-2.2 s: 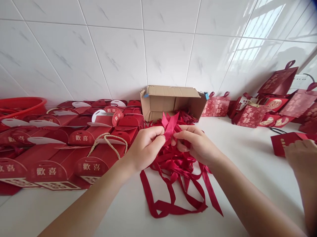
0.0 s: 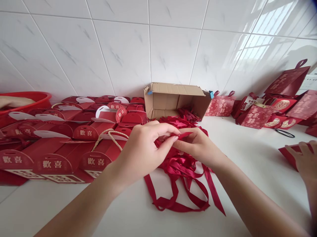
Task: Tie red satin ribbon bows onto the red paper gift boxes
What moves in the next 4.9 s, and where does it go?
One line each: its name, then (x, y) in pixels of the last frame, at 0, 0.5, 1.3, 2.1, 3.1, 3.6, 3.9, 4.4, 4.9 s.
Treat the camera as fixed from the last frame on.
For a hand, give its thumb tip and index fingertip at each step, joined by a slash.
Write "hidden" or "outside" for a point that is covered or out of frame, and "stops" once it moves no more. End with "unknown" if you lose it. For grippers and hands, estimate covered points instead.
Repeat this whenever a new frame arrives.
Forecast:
red satin ribbon: (179, 137) (181, 134) (187, 124) (186, 124) (192, 123) (206, 120) (225, 144) (199, 125) (175, 135)
left hand: (175, 136)/(180, 134) (186, 142)/(180, 134) (170, 118)/(164, 126) (176, 130)/(177, 133) (173, 146)/(163, 158) unknown
right hand: (169, 142)/(173, 149) (183, 128)/(193, 145) (188, 119)/(196, 135) (190, 118)/(198, 133) (209, 104)/(206, 110) (208, 111)/(200, 119) (238, 107)/(238, 122) (236, 97)/(239, 98) (176, 141)/(176, 141)

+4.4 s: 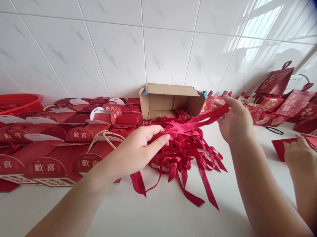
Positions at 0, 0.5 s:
red satin ribbon: (191, 125) (169, 135)
left hand: (173, 138)/(169, 147) (171, 129)/(169, 141)
right hand: (224, 97)/(228, 98) (169, 140)/(170, 141)

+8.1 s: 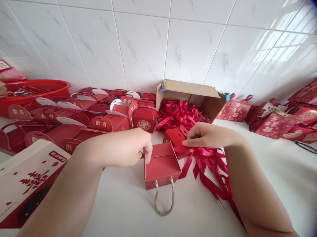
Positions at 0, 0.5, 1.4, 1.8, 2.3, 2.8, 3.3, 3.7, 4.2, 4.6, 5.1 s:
red satin ribbon: (184, 151) (180, 149) (192, 141) (206, 135) (168, 144) (169, 151) (158, 131) (166, 148) (175, 167) (179, 167) (176, 163)
red gift box with rope handle: (161, 166) (161, 167) (162, 164) (159, 157) (161, 161) (169, 169) (172, 170) (172, 174) (179, 197) (180, 203) (180, 203)
left hand: (139, 160)/(145, 170) (167, 149)/(162, 156) (153, 157)/(135, 161) (147, 140)/(136, 146) (150, 139)/(141, 145) (156, 141)/(145, 151) (145, 115)/(144, 120) (156, 121)/(157, 117) (163, 165)/(154, 175) (166, 160)/(154, 169) (163, 161)/(155, 171)
right hand: (184, 144)/(203, 141) (177, 145)/(196, 145) (193, 127)/(192, 127) (234, 97)/(241, 93) (163, 135)/(166, 135) (163, 142)/(164, 142) (169, 131)/(170, 131) (194, 160)/(199, 155) (202, 174)/(202, 170) (203, 164)/(210, 177) (196, 167)/(203, 180)

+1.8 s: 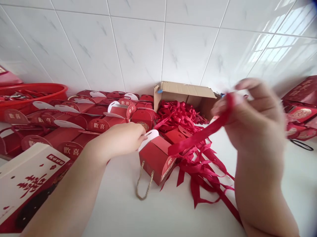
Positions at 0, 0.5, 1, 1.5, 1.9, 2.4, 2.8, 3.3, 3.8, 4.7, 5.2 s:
red satin ribbon: (201, 135) (165, 145) (167, 151) (156, 132) (163, 149) (172, 168) (176, 167) (174, 163) (161, 164) (171, 157) (163, 165)
red gift box with rope handle: (157, 158) (159, 162) (166, 169) (169, 170) (170, 175) (176, 198) stops
left hand: (145, 141)/(134, 148) (148, 140)/(139, 147) (153, 142)/(143, 152) (142, 117)/(141, 122) (153, 122)/(154, 119) (160, 165)/(152, 176) (163, 160)/(152, 169) (161, 161)/(153, 172) (152, 163)/(150, 164) (141, 145)/(148, 139) (133, 126)/(143, 129)
right hand: (225, 98)/(231, 95) (160, 136)/(163, 136) (161, 143)/(162, 143) (166, 132)/(167, 132) (190, 160)/(196, 155) (200, 174)/(199, 169) (200, 164)/(207, 176) (193, 167)/(201, 179) (206, 169)/(203, 169) (207, 178)/(205, 154) (234, 149)/(231, 149)

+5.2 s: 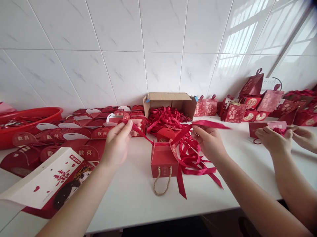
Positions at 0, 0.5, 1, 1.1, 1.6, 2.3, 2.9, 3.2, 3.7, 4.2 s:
red satin ribbon: (154, 142) (149, 127) (152, 122) (153, 122) (162, 100) (160, 115) (163, 146) (163, 150) stops
left hand: (132, 120)/(138, 122) (144, 98)/(155, 100) (153, 99)/(163, 100) (153, 100)/(163, 101) (163, 102)/(170, 113) (159, 109)/(162, 123) (112, 152)/(115, 151) (115, 162)/(113, 164) (159, 152)/(154, 146) unknown
right hand: (193, 126)/(192, 127) (180, 105)/(182, 106) (178, 93)/(180, 97) (179, 93)/(181, 97) (171, 99)/(168, 101) (171, 115)/(161, 119) (210, 143)/(208, 146) (206, 151)/(205, 151) (174, 148)/(178, 154) (174, 149)/(184, 157)

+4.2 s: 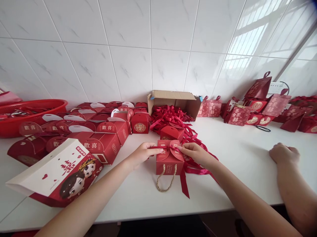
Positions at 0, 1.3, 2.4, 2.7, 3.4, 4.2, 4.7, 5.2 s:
red satin ribbon: (168, 149) (180, 138) (160, 149) (165, 138) (172, 145) (170, 146) (171, 154) (168, 160)
red gift box with rope handle: (169, 159) (173, 163) (174, 161) (171, 162) (170, 162) (168, 165) (165, 167) (169, 173)
right hand: (178, 148)/(187, 156) (195, 140)/(195, 147) (174, 146)/(172, 149) (171, 151)/(170, 153) (174, 146)/(177, 143) (172, 148)/(171, 155) (174, 155)/(168, 154) (176, 154)/(169, 147)

